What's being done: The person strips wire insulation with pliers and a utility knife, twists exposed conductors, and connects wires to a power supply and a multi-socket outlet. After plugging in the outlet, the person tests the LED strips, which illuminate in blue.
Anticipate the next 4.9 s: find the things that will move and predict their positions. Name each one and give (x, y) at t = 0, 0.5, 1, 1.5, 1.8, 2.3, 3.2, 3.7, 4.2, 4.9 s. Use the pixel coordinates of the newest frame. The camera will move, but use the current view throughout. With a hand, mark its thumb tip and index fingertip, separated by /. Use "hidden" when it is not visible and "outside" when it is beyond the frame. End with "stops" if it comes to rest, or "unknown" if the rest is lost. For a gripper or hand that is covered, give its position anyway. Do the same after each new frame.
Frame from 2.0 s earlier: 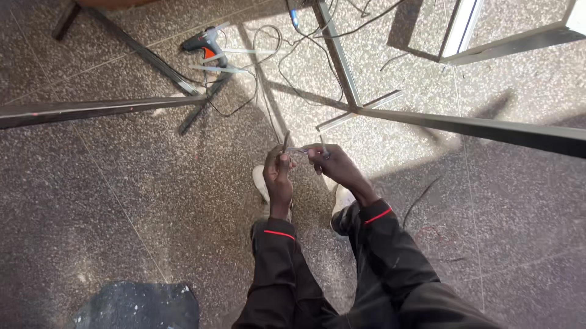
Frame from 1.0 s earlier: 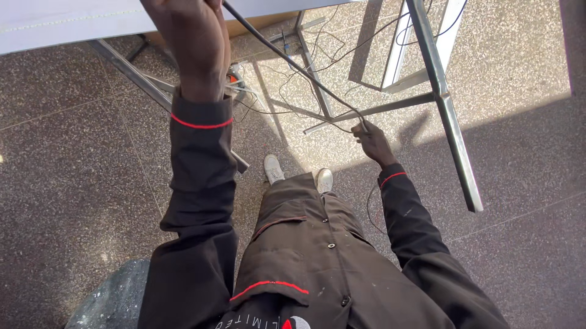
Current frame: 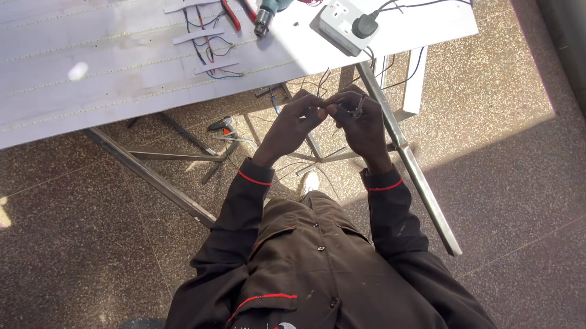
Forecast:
black two-core cable: (322, 102) (317, 23) (284, 28) (287, 29) (298, 37) (298, 39) (338, 49) (370, 52) (343, 40) (293, 48)
orange utility knife: hidden outside outside outside (365, 15) (347, 48) (377, 62) (402, 73) (529, 55) (339, 17)
clear tester screwdriver: (359, 108) outside outside (433, 5) (382, 48) (383, 64) (385, 90) (446, 88) (518, 86) (361, 28)
left hand: (325, 109)/(330, 106) (314, 30)/(319, 36) (283, 36)/(291, 26) (287, 20)/(300, 8) (300, 21)/(312, 4) (307, 19)/(321, 0) (341, 49)/(358, 33) (367, 57)/(390, 47) (345, 34)/(351, 25) (293, 45)/(304, 32)
right hand: (327, 106)/(326, 102) outside outside outside (364, 29)/(357, 33) (348, 69)/(358, 53) (395, 74)/(389, 55) (422, 90)/(418, 64) (519, 69)/(538, 55) (349, 17)/(328, 32)

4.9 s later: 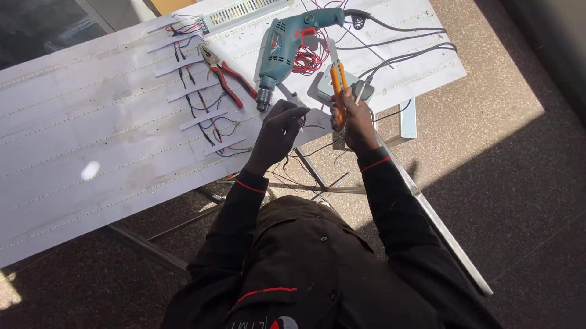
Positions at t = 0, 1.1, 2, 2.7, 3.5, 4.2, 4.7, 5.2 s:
black two-core cable: (300, 124) (218, 147) (189, 166) (203, 149) (282, 151) (322, 200) (285, 193) (289, 205)
orange utility knife: (339, 87) (181, 103) (180, 114) stops
red-handled pliers: (225, 75) (225, 75) (214, 65) (249, 72) (334, 139) (387, 182) (318, 190) (328, 197)
clear tester screwdriver: (361, 91) (201, 98) (198, 105) stops
left hand: (300, 120)/(309, 109) (202, 108)/(213, 114) (164, 133)/(160, 124) (193, 120)/(206, 110) (289, 148)/(296, 149) (330, 193)/(331, 193) (299, 194)/(301, 191) (312, 210)/(319, 206)
right hand: (349, 87)/(329, 99) (197, 99)/(193, 98) (204, 81)/(201, 68) (247, 76)/(232, 65) (326, 148)/(322, 139) (373, 181)/(376, 185) (304, 192)/(307, 176) (314, 183)/(320, 174)

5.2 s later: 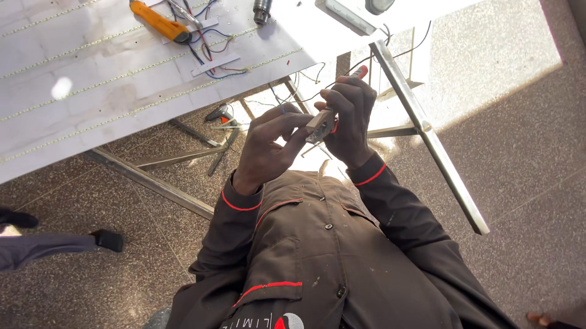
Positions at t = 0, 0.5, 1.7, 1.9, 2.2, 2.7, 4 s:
black two-core cable: (286, 119) (322, 107) (318, 66) (328, 89) (346, 99) (341, 126) (326, 109)
red-handled pliers: (330, 119) (352, 104) (399, 49) (428, 39) (368, 88) (350, 112) (343, 97)
left hand: (312, 126)/(320, 121) (339, 113)/(349, 106) (313, 62)/(306, 85) (321, 84)/(316, 100) (335, 111)/(329, 115) (343, 136)/(348, 143) (324, 114)/(321, 126)
right hand: (314, 101)/(322, 88) (336, 93)/(344, 75) (373, 59)/(389, 27) (405, 37)/(418, 13) (353, 104)/(345, 78) (336, 136)/(323, 117) (329, 111)/(321, 95)

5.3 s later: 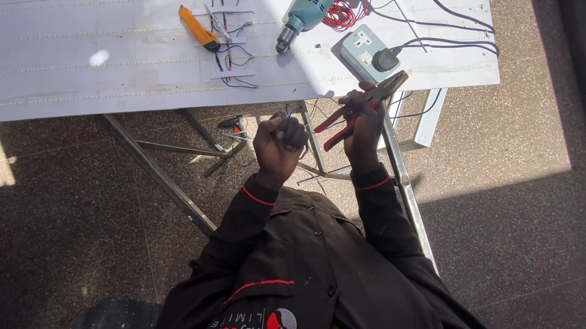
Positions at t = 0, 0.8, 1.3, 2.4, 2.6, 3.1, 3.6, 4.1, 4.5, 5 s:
black two-core cable: (289, 119) (178, 135) (210, 118) (287, 110) (271, 77) (268, 67) (285, 71) (301, 66) (303, 69) (304, 72)
red-handled pliers: (364, 108) (168, 69) stops
left hand: (279, 121)/(278, 136) (172, 137)/(185, 136) (205, 115)/(221, 120) (294, 92)/(295, 91) (279, 63)/(281, 63) (277, 48)/(278, 46) (289, 66)/(289, 65) (306, 63)/(307, 62) stops
right hand: (353, 93)/(361, 84) (169, 85)/(165, 55) (204, 101)/(196, 83) (301, 94)/(302, 85) (287, 63)/(288, 52) (288, 51)/(291, 54) (297, 72)/(295, 76) (311, 65)/(313, 62) (309, 74)/(317, 59) (314, 74)/(314, 81)

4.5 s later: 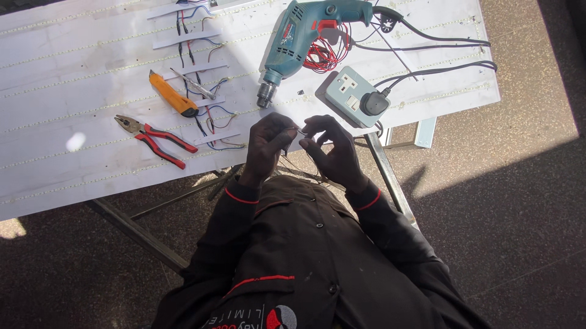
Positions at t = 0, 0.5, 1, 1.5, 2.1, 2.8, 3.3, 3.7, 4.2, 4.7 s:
black two-core cable: (293, 135) (294, 133) (293, 131) (293, 131) (284, 134) (272, 139) (259, 144) (245, 140) (258, 143) (265, 143)
left hand: (295, 129)/(295, 126) (297, 127)/(299, 122) (298, 125)/(298, 129) (299, 129)/(299, 127) (289, 126)/(289, 123) (277, 137)/(277, 136) (264, 143)/(261, 142) (248, 141)/(252, 140) (263, 144)/(267, 143) (260, 140)/(268, 138)
right hand: (300, 140)/(307, 123) (305, 132)/(306, 140) (308, 129)/(305, 128) (311, 136)/(313, 122) (304, 134)/(307, 124) (289, 138)/(288, 131) (271, 135)/(267, 138) (266, 135)/(259, 136) (271, 140)/(270, 138) (279, 135)/(277, 129)

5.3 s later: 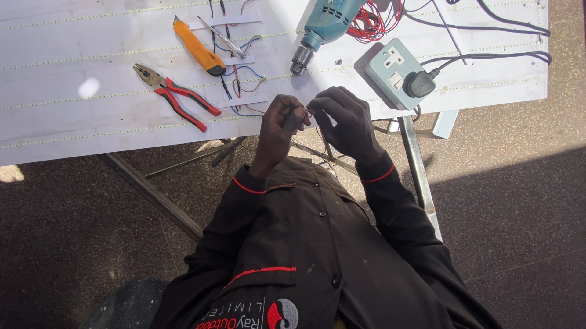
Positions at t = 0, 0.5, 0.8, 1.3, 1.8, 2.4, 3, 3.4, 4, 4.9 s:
black two-core cable: (300, 112) (305, 109) (305, 112) (307, 109) (306, 105) (306, 103) (303, 105) (306, 111) (306, 112) (286, 111)
left hand: (300, 107)/(300, 106) (306, 109)/(302, 109) (308, 111)/(302, 112) (315, 111)/(301, 105) (312, 106)/(297, 96) (310, 101)/(298, 93) (308, 106)/(298, 101) (314, 111)/(308, 108) (311, 113)/(305, 107) (280, 105)/(286, 101)
right hand: (312, 106)/(308, 109) (317, 106)/(316, 112) (325, 117)/(331, 101) (327, 114)/(325, 128) (327, 105)/(322, 107) (325, 105)/(318, 104) (328, 104)/(322, 104) (326, 103)/(323, 105) (324, 111)/(319, 108) (289, 96)/(288, 95)

